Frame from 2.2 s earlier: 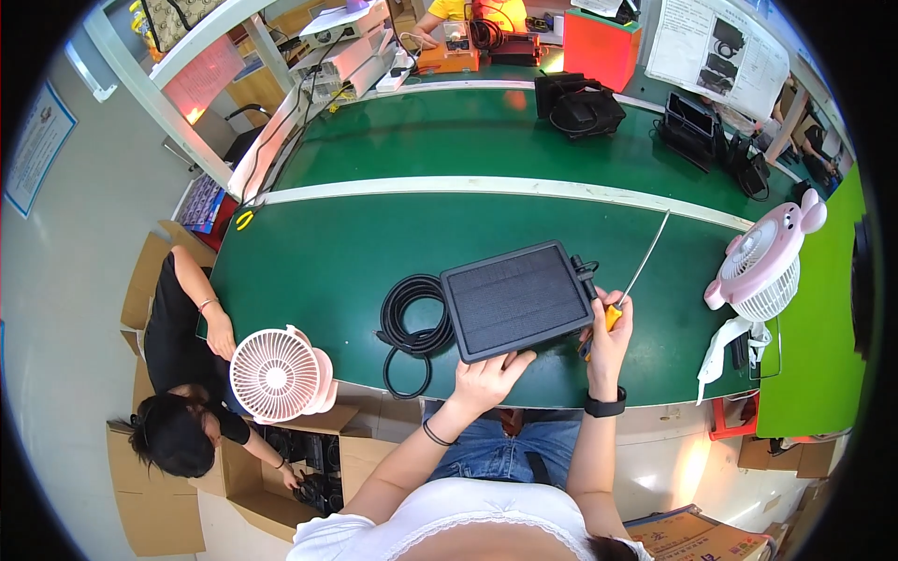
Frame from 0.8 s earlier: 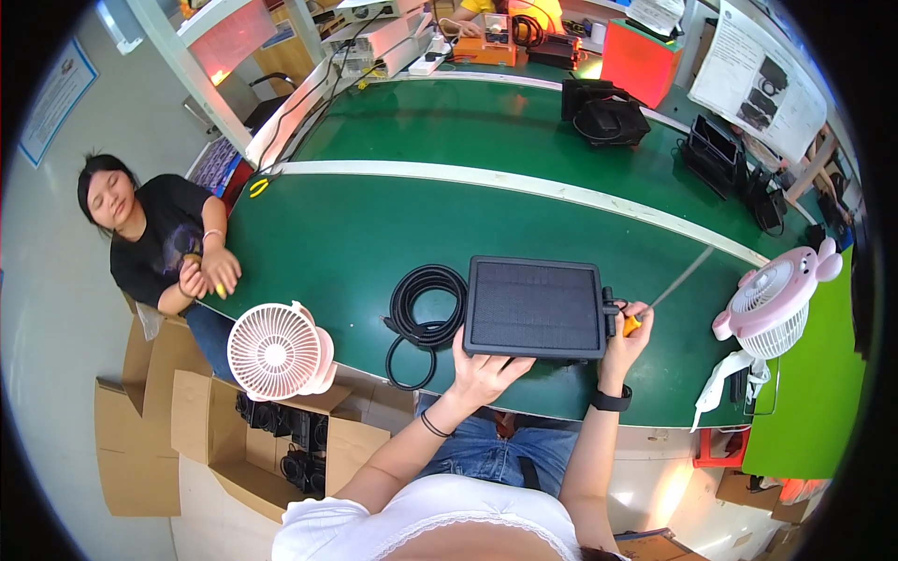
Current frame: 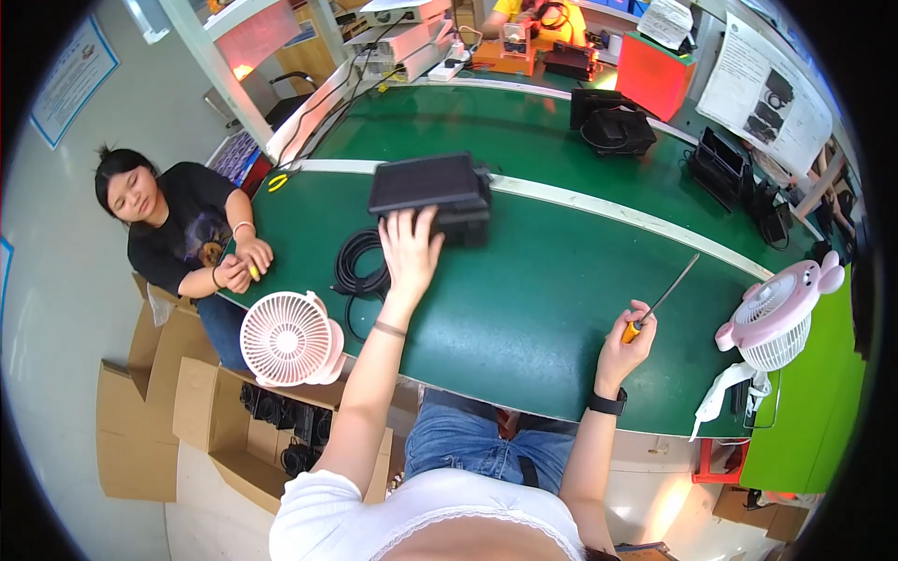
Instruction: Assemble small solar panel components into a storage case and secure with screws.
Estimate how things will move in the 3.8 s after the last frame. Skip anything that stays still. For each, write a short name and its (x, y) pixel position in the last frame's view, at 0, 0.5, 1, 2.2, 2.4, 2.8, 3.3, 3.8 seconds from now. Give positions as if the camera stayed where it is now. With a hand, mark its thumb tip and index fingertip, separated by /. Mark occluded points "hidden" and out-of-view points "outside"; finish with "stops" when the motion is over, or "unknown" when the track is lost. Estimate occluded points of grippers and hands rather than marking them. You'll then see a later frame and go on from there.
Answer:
yellow-handled screwdriver: (650, 313) (620, 303) (616, 298) (622, 248) (616, 212) (606, 167) (604, 166) (587, 248)
black solar panel case: (431, 196) (354, 184) stops
black solar panel case: (612, 122) (612, 122) (612, 122) (612, 122) (612, 122) (612, 122) (507, 117) (473, 169)
coiled black cable: (365, 262) (334, 270) (260, 215) stops
left hand: (440, 237)/(432, 205) (384, 204)/(360, 180) (472, 217)/(476, 213) (548, 284)/(555, 283) (556, 296)/(558, 288) (566, 301)/(566, 278) (567, 300)/(562, 271) (511, 233)/(501, 214)
right hand: (628, 311)/(632, 318) (608, 314)/(611, 312) (597, 306)/(608, 309) (603, 257)/(606, 251) (602, 208)/(598, 211) (599, 151)/(598, 151) (598, 149)/(597, 146) (564, 262)/(562, 255)

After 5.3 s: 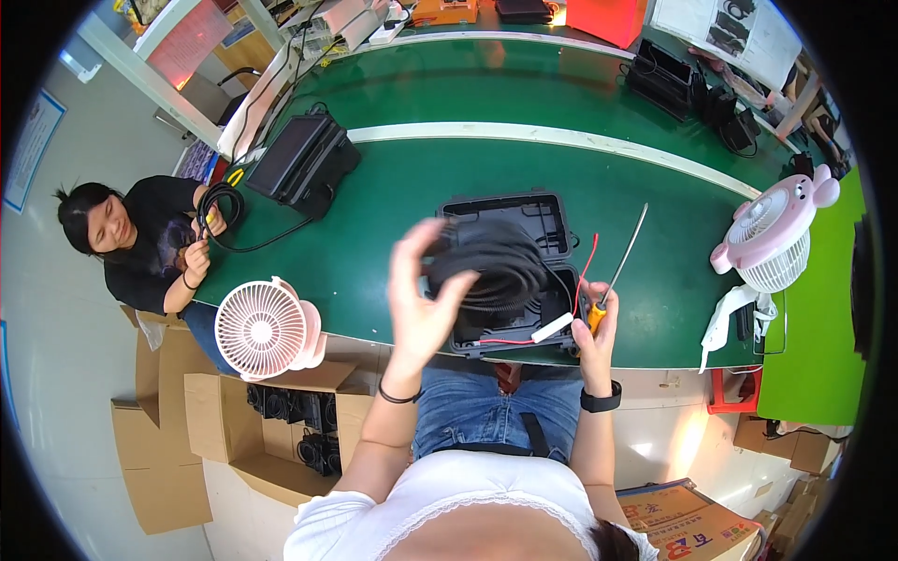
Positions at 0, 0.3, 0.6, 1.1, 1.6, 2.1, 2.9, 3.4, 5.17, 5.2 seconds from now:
yellow-handled screwdriver: (612, 285) (612, 285) (611, 287) (611, 287) (612, 288) (613, 289) (606, 221) (588, 196) (590, 327) (591, 327)
coiled black cable: (488, 273) (371, 232) stops
left hand: (464, 272)/(428, 225) (368, 267)/(341, 247) (464, 358)/(467, 336) (481, 325)/(490, 304) (464, 336)/(489, 313) (489, 335)/(502, 306) (522, 352)/(528, 304) (491, 355)/(491, 323) (484, 308)/(458, 279) (485, 307)/(458, 273)
right hand: (572, 320)/(593, 282) (573, 319)/(593, 281) (574, 320)/(595, 281) (575, 319)/(594, 282) (576, 320)/(594, 283) (577, 321)/(597, 283) (576, 230)/(592, 219) (562, 212)/(577, 207) (548, 319)/(572, 298) (548, 319)/(573, 298)

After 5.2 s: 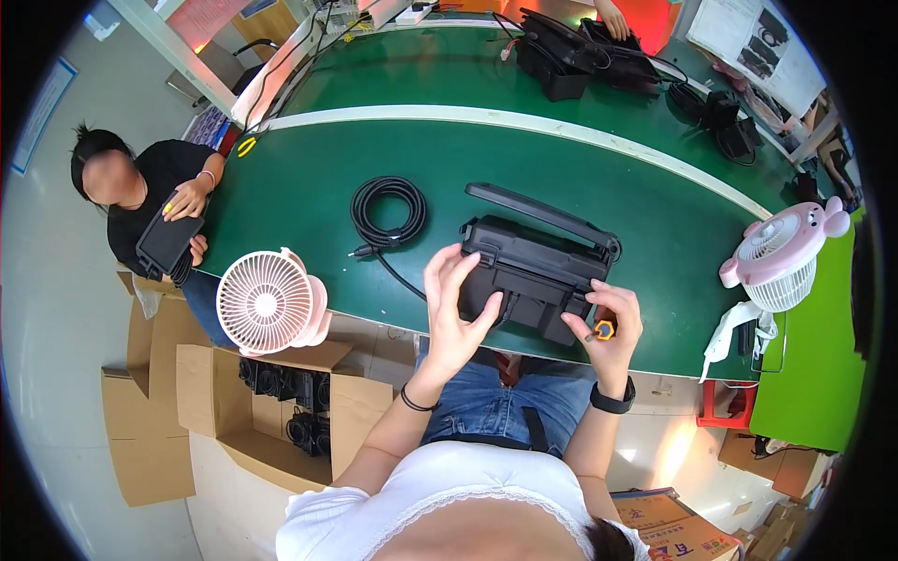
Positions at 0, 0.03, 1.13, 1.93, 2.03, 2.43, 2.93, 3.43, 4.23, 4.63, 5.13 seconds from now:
yellow-handled screwdriver: (605, 327) (605, 326) (609, 303) (616, 275) (611, 264) (590, 223) (592, 221) (587, 212) (605, 253) (594, 272) (558, 300)
black solar panel case: (536, 266) (537, 266) (541, 250) (510, 255) (509, 255) (506, 234) (504, 226) (502, 225) (499, 213) stops
left hand: (500, 298)/(478, 266) (501, 297)/(479, 260) (506, 278)/(480, 250) (483, 295)/(458, 282) (477, 286)/(435, 246) (468, 240)/(438, 200) (468, 234)/(437, 192) (471, 226)/(447, 186) (520, 223)/(531, 185) (518, 223)/(535, 189) (488, 198)/(485, 180)
right hand: (563, 315)/(590, 296) (563, 315)/(590, 297) (568, 298)/(603, 265) (567, 286)/(591, 264) (565, 280)/(597, 239) (563, 244)/(586, 208) (557, 236)/(570, 206) (554, 230)/(563, 200) (583, 257)/(595, 235) (583, 300)/(586, 268) (570, 331)/(568, 294)

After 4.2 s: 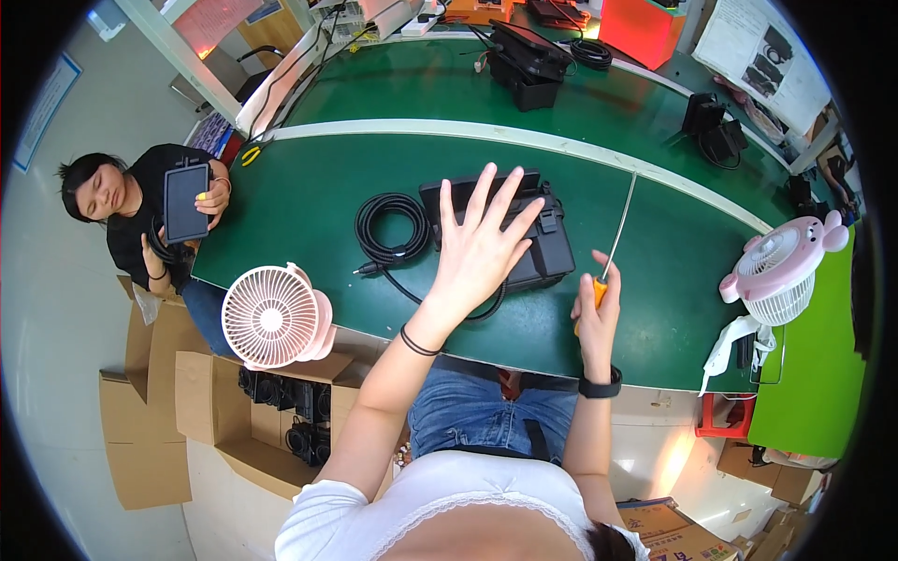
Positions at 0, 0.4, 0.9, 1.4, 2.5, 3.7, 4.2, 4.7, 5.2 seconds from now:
yellow-handled screwdriver: (606, 269) (596, 289) (560, 318) (555, 313) (529, 338) (518, 340) (637, 292) (629, 262) (629, 257)
black solar panel case: (502, 231) (499, 232) (496, 231) (493, 226) (492, 221) (491, 221) (470, 249) (484, 284) (482, 246)
left hand: (523, 241)/(535, 205) (521, 241)/(539, 208) (492, 217)/(489, 198) (485, 210)/(484, 192) (482, 207)/(485, 202) (474, 213)/(479, 210) (449, 263)/(417, 236) (512, 349)/(493, 321) (481, 302)/(476, 285)
right hand: (584, 274)/(596, 251) (584, 318)/(588, 286) (572, 348)/(570, 312) (567, 341)/(564, 308) (534, 365)/(524, 334) (532, 358)/(506, 340) (599, 303)/(614, 300) (577, 274)/(606, 275) (609, 249)/(613, 254)

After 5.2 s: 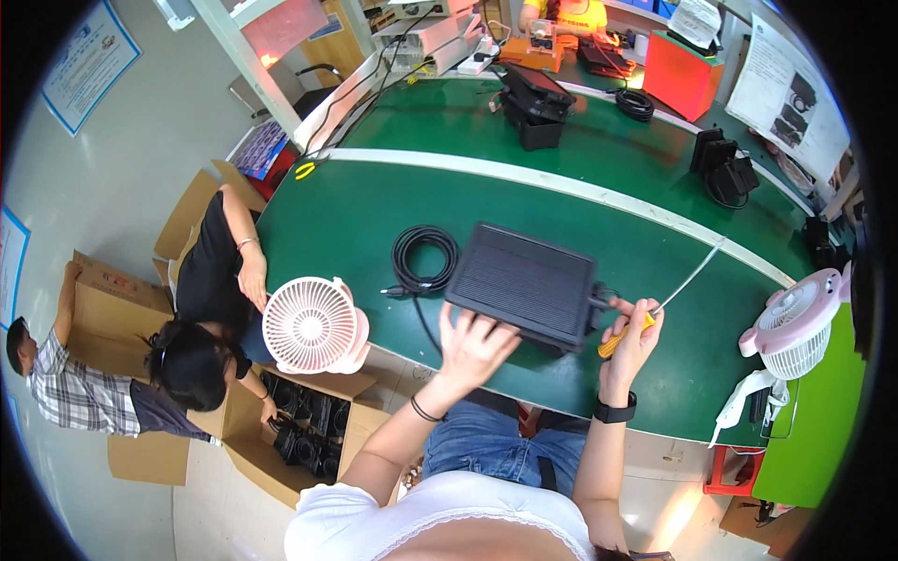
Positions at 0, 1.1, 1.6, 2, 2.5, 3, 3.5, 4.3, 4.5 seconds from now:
yellow-handled screwdriver: (657, 310) (677, 291) (600, 266) (597, 270) (620, 266) (684, 285) (670, 348) (642, 342) (638, 346)
black solar panel case: (522, 286) (394, 168) stops
black solar panel case: (536, 105) (536, 105) (536, 105) (537, 96) (569, 132) (586, 263) (608, 302) (578, 290) (578, 293)
coiled black cable: hidden hidden hidden hidden hidden hidden hidden (571, 329) (525, 286)
left hand: (514, 338)/(513, 322) (475, 170)/(478, 158) (523, 163)/(508, 129) (516, 147)/(505, 130) (530, 173)/(521, 164) (579, 374)/(601, 338) (549, 319)/(577, 269) (555, 360)/(577, 319) (515, 324)/(515, 296)
right hand: (639, 301)/(643, 306) (704, 342)/(670, 305) (584, 268)/(579, 282) (579, 271)/(576, 285) (604, 262)/(599, 268) (673, 273)/(670, 275) (652, 350)/(656, 347) (611, 351)/(626, 344) (609, 355)/(625, 349)

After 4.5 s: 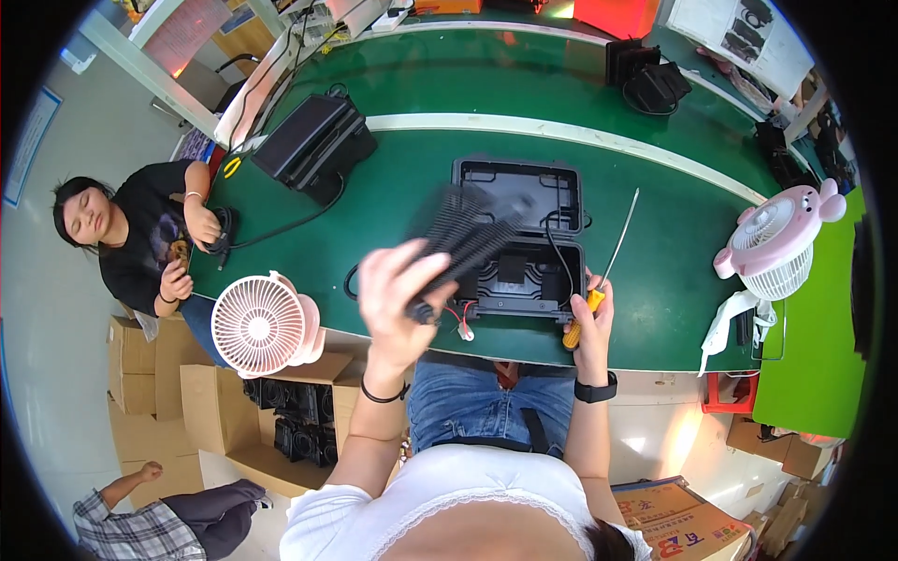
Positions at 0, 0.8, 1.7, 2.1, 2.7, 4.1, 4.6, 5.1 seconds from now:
yellow-handled screwdriver: (602, 280) (602, 271) (601, 274) (599, 180) (650, 243) (637, 248) (610, 266) (612, 267)
coiled black cable: (456, 241) (384, 258) stops
left hand: (454, 284)/(444, 256) (475, 294)/(471, 262) (524, 281)/(517, 240) (522, 289)/(521, 283) (521, 286)/(486, 292) (499, 300)/(465, 282) (491, 267)/(441, 238) (485, 274)/(465, 251)
right hand: (571, 294)/(588, 285) (571, 281)/(588, 273) (572, 302)/(590, 280) (575, 195)/(589, 185) (600, 243)/(633, 255) (590, 250)/(611, 249) (555, 288)/(591, 273) (555, 287)/(590, 273)

